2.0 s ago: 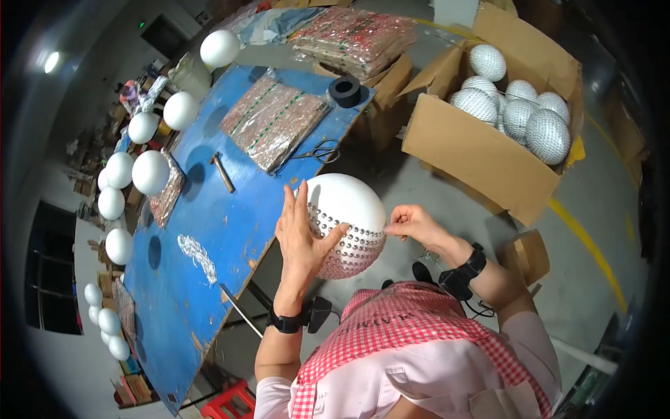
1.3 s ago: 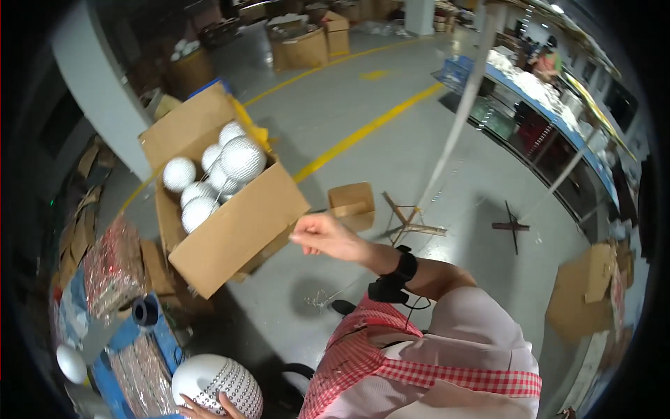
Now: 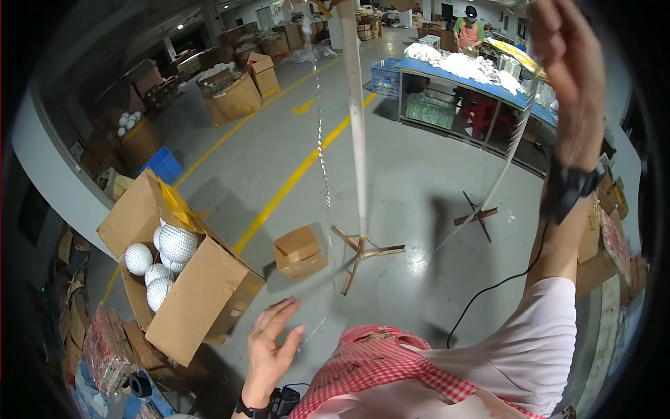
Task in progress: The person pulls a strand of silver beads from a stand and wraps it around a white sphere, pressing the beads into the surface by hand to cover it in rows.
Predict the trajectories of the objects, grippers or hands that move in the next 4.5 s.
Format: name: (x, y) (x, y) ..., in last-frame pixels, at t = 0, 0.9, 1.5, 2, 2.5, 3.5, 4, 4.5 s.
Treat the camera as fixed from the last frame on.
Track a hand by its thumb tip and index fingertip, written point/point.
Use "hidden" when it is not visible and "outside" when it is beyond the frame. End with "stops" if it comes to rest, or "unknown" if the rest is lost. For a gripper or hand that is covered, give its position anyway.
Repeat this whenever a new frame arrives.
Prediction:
strand of silver beads: hidden (244, 337) (253, 344) (269, 332) (275, 325) (228, 332) (238, 346) (232, 329)
left hand: (300, 329)/(292, 306) (265, 366)/(275, 369) (194, 334)/(206, 323) (179, 339)/(187, 325) (172, 340)/(176, 331) (257, 359)/(247, 345) (271, 369)/(274, 369) (269, 398)/(277, 399)

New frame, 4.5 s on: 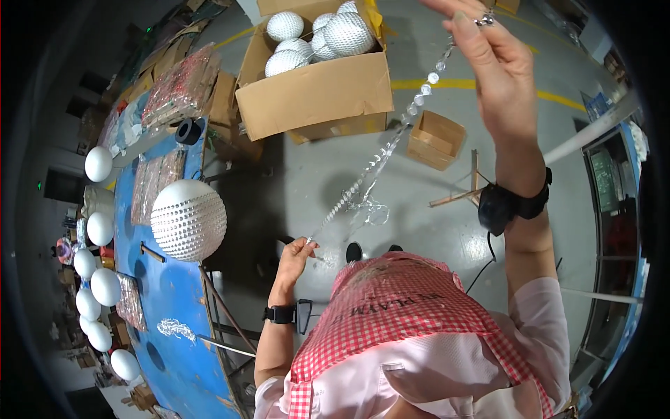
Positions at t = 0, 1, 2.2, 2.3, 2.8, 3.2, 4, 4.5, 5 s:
white sphere partly covered in silver beads: (188, 220) (188, 220) (188, 220) (139, 193) (129, 193) (109, 204) (102, 216) (100, 219) (113, 217)
strand of silver beads: (379, 159) (316, 216) (225, 199) (222, 195) (221, 176) (215, 192) (187, 209) stops
left hand: (313, 243)/(318, 249) (310, 222)/(314, 232) (223, 207)/(221, 194) (213, 213)/(205, 198) (201, 229)/(164, 220) (173, 239)/(151, 225) (184, 232)/(156, 218) (184, 230)/(156, 217) (192, 233)/(179, 209)
right hand: (437, 33)/(403, 8) (322, 215)/(326, 220) (227, 201)/(230, 205) (233, 189)/(241, 195) (222, 172)/(223, 182) (215, 188)/(215, 190) (191, 206)/(194, 208) (190, 207)/(196, 207) (192, 206)/(199, 203)

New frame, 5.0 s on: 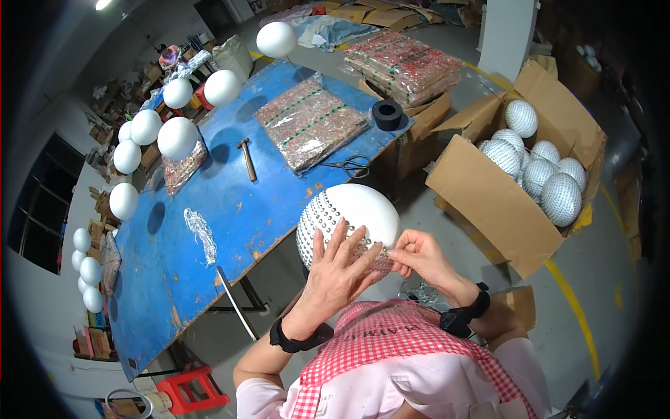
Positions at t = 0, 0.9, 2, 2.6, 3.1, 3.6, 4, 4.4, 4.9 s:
strand of silver beads: (385, 252) (384, 249) (383, 239) (384, 236) (386, 233) (387, 230) (389, 234) (392, 236) (395, 241)
left hand: (362, 273)/(380, 249) (362, 264)/(350, 224) (339, 247)/(312, 210) (338, 245)/(301, 205) (334, 243)/(298, 205) (336, 236)/(307, 207) (339, 241)/(311, 210) (344, 245)/(310, 210) (352, 248)/(309, 218)
right hand: (389, 252)/(396, 254) (386, 249)/(396, 253) (385, 240)/(392, 249) (387, 236)/(393, 244) (389, 232)/(397, 240) (391, 230)/(397, 238) (391, 234)/(398, 240) (394, 238)/(399, 243) (398, 242)/(404, 250)

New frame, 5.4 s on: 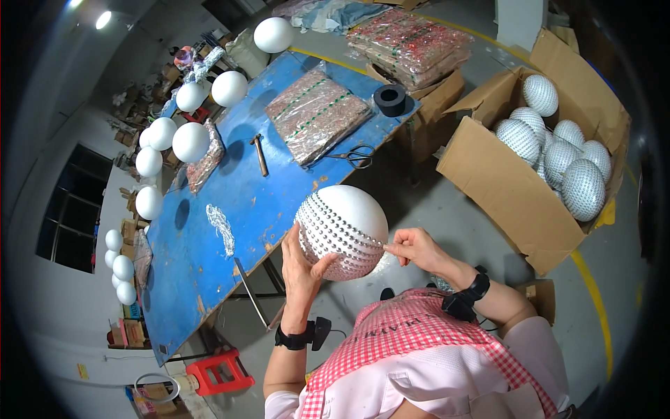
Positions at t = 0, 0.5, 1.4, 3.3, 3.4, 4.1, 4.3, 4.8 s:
white sphere partly covered in silver beads: (341, 233) (343, 234) (334, 239) (327, 245) stops
strand of silver beads: (383, 246) (380, 242) (382, 252) (375, 258) (374, 258) (373, 249) stops
left hand: (339, 257)/(296, 226) (332, 250)/(292, 232) (352, 261)/(300, 231) (338, 265)/(296, 227) (338, 265)/(295, 227) (327, 260)/(291, 230) (331, 262)/(283, 226) (322, 254)/(286, 231)
right hand: (385, 248)/(395, 256) (381, 242)/(390, 248) (382, 253)/(394, 264) (376, 259)/(386, 275) (376, 259)/(386, 275) (374, 251)/(384, 263) stops

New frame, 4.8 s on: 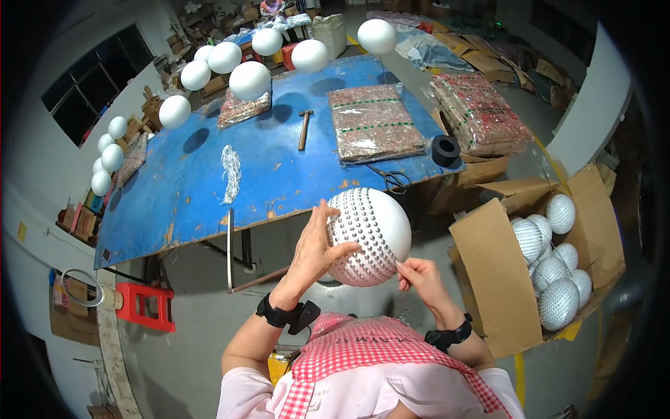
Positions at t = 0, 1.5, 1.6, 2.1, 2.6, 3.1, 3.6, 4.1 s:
white sphere partly covered in silver beads: (363, 237) (360, 227) (361, 227) (362, 226) (363, 226) (369, 226) (371, 227) (376, 232)
strand of silver beads: (397, 263) (394, 251) (395, 251) (394, 255) (392, 250) (394, 248) stops
left hand: (357, 247)/(333, 211) (351, 228)/(342, 203) (357, 235)/(344, 201) (364, 241)/(337, 195) (358, 230)/(339, 194) (360, 238)/(368, 205) (363, 239)/(367, 208) (368, 236)/(357, 202)
right hand: (398, 265)/(399, 280) (398, 253)/(398, 268) (398, 254)/(398, 268) (395, 257)/(396, 272) (395, 251)/(395, 265) (395, 250)/(396, 264) (398, 246)/(397, 260) (400, 248)/(399, 264)

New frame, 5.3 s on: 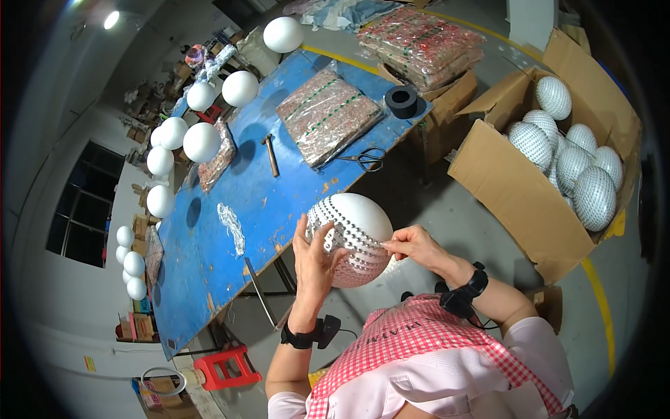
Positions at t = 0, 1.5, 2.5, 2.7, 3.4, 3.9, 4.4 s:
white sphere partly covered in silver beads: (347, 240) (335, 251) (333, 254) stops
strand of silver beads: (382, 244) (380, 253) (377, 255) (377, 262) (380, 257) (377, 258) (383, 274)
left hand: (348, 253)/(325, 222) (354, 263)/(358, 242) (348, 266)/(354, 244) (358, 270)/(354, 243) (349, 269)/(333, 239) (348, 269)/(348, 243) (348, 271)/(356, 253)
right hand: (384, 246)/(388, 256) (390, 256)/(384, 248) (394, 257)/(392, 266) (389, 264)/(390, 274) (383, 258)/(388, 265) (386, 261)/(390, 269) (385, 277)/(389, 283)

